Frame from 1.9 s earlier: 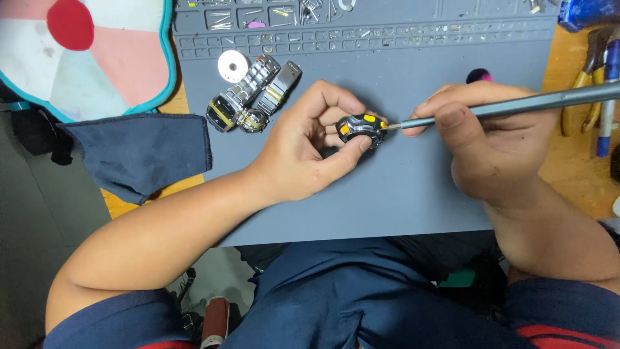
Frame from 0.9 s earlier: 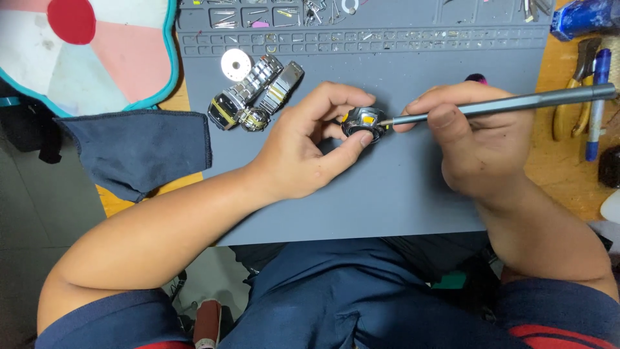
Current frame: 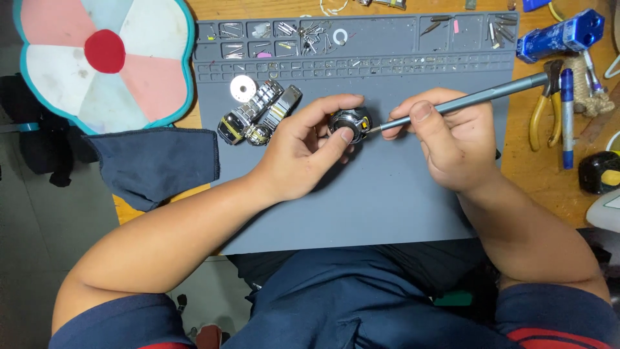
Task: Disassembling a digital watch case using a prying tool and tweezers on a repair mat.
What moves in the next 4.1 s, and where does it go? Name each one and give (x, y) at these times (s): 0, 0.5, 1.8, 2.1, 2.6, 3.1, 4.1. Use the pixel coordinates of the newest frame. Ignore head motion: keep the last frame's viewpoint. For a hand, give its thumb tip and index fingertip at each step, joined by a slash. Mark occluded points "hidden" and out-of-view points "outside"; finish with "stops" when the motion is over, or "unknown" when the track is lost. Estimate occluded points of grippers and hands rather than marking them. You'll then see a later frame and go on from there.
gray precision screwdriver: (462, 103) (476, 95) (470, 142) (461, 152) (468, 138) (459, 157) (464, 128)
left hand: (349, 134)/(359, 102) (349, 135)/(349, 115) (346, 131)/(340, 105) (349, 137)/(332, 114) (350, 139)/(338, 114) (345, 135)/(342, 104) (346, 135)/(344, 100)
right hand: (414, 105)/(395, 116) (430, 96)/(410, 106) (405, 140)/(401, 123) (391, 145)/(397, 126) (404, 135)/(399, 127) (392, 147)/(395, 130) (407, 122)/(393, 123)

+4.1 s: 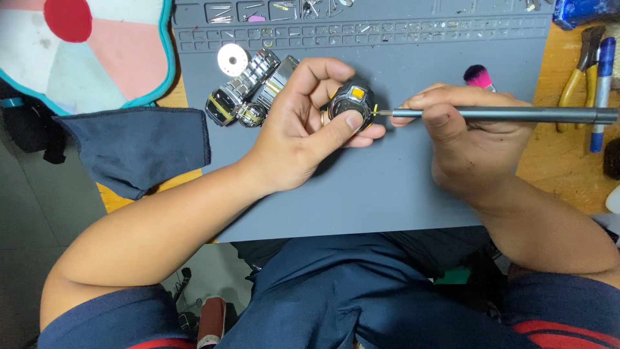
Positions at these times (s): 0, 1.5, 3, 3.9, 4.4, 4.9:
black and yellow digital watch case: (353, 106) (352, 113) (359, 129) (358, 137) (353, 124) (361, 112)
gray precision screwdriver: (502, 114) (504, 138) (504, 125) (495, 100) (482, 118) (494, 122)
silver watch bezel ring: (349, 111) (350, 116) (357, 131) (354, 140) (344, 125) (352, 113)
left hand: (355, 120)/(353, 76) (356, 123)/(363, 94) (364, 137)/(378, 110) (367, 146)/(382, 114) (375, 145)/(386, 94) (370, 137)/(371, 79)
right hand: (430, 106)/(411, 105) (419, 125)/(415, 116) (426, 112)/(412, 114) (431, 102)/(410, 116) (415, 118)/(403, 111) (424, 118)/(413, 113)

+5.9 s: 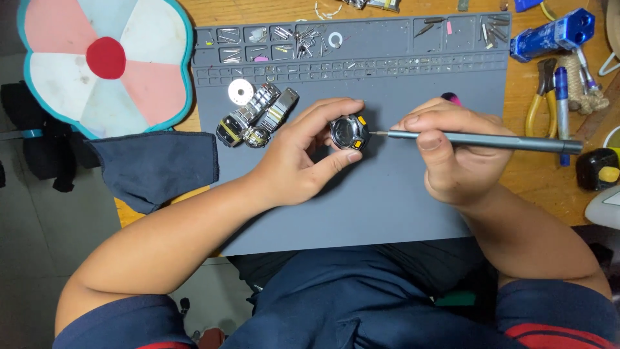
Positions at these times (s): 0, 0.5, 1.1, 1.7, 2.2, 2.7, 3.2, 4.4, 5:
black and yellow digital watch case: (350, 132) (353, 141) (354, 142) (355, 146) (359, 152) (358, 148) (360, 150) (356, 147) (355, 145)
gray precision screwdriver: (480, 141) (464, 148) (464, 137) (469, 139) (464, 123) (462, 122) (461, 125) (452, 103) (450, 104)
silver watch bezel ring: (345, 132) (348, 140) (349, 142) (352, 149) (355, 153) (355, 151) stops
left hand: (357, 155)/(360, 106) (359, 160)/(364, 116) (358, 160)/(362, 120) (357, 160)/(360, 127) (353, 162)/(368, 136) (353, 162)/(366, 133) (352, 158)/(367, 138) (356, 166)/(367, 131) (352, 166)/(366, 123)
right hand: (422, 131)/(410, 126) (401, 137)/(399, 130) (407, 137)/(398, 128) (415, 139)/(405, 128) (409, 132)/(397, 129) (408, 131)/(399, 125) (415, 133)/(406, 129) (404, 115)/(395, 115) (411, 111)/(401, 112)

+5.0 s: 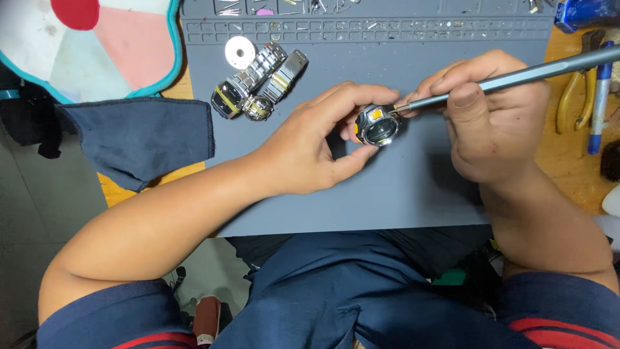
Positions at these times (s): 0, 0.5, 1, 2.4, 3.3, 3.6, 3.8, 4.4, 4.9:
black and yellow digital watch case: (377, 125) (376, 130) (377, 134) (377, 124) (376, 114) (369, 99) (364, 82) (370, 83) (370, 87)
gray precision screwdriver: (506, 80) (435, 143) (422, 139) (493, 25) (455, 36) (450, 97) (427, 109) (426, 113) (424, 108)
silver watch bezel ring: (381, 130) (379, 131) (380, 134) outside outside stops
left hand: (370, 150)/(393, 99) (375, 161)/(391, 109) (375, 161)/(395, 113) (373, 142)/(396, 95) (365, 114)/(389, 84) (355, 93)/(370, 69) (349, 83)/(357, 58) (357, 88)/(370, 46) (359, 88)/(377, 52)
right hand: (456, 86)/(437, 88) (387, 173)/(402, 137) (382, 163)/(391, 133) (452, 23)/outside (434, 44)/outside (398, 88)/(428, 75) (382, 102)/(411, 96) (402, 89)/(404, 98) (401, 80)/(398, 100)

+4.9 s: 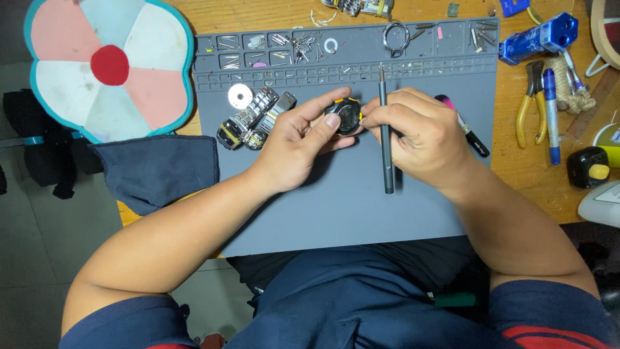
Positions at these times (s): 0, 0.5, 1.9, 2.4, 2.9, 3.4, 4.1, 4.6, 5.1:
black and yellow digital watch case: (345, 116) (343, 115) (340, 114) (348, 123) (349, 128) (352, 128) (344, 122) (336, 114) (336, 120)
gray precision screwdriver: (386, 130) (383, 131) (428, 86) (383, 127) (379, 133) (381, 132) (386, 83) (425, 92) (400, 88)
small yellow watch button: (361, 116) (360, 115) (372, 39) stops
small yellow watch button: hidden hidden (337, 104) (354, 114) (359, 126) (366, 119) (374, 48) stops
left hand: (336, 117)/(349, 89) (332, 114)/(345, 89) (333, 129)/(345, 84) (342, 134)/(360, 98) (342, 139)/(363, 108) (343, 134)/(369, 113) (325, 115)/(361, 113) (335, 127)/(345, 109) (322, 150)/(346, 115)
right hand: (366, 110)/(365, 124) (364, 110)/(361, 126) (398, 76)/(404, 65) (354, 113)/(364, 119) (356, 125)/(362, 127) (369, 114)/(372, 117) (389, 53)/(382, 56) (397, 76)/(395, 67) (422, 83)/(409, 52)

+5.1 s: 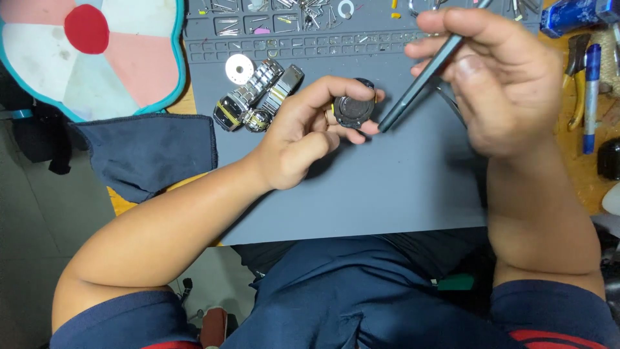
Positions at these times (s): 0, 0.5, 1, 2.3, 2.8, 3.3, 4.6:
black and yellow digital watch case: (354, 104) (365, 106) (376, 114) (375, 120) (376, 120) (365, 130) (361, 155)
gray precision screwdriver: (434, 66) (482, 57) (523, 49) hidden hidden hidden (434, 111)
left hand: (335, 138)/(366, 98) (353, 130)/(371, 78) (366, 131)/(384, 91) (368, 139)/(388, 101) (368, 138)/(389, 102) (367, 127)/(380, 114) (393, 160)/(398, 155)
right hand: (462, 60)/(450, 19) outside/(546, 32) (506, 32)/(503, 46) unknown

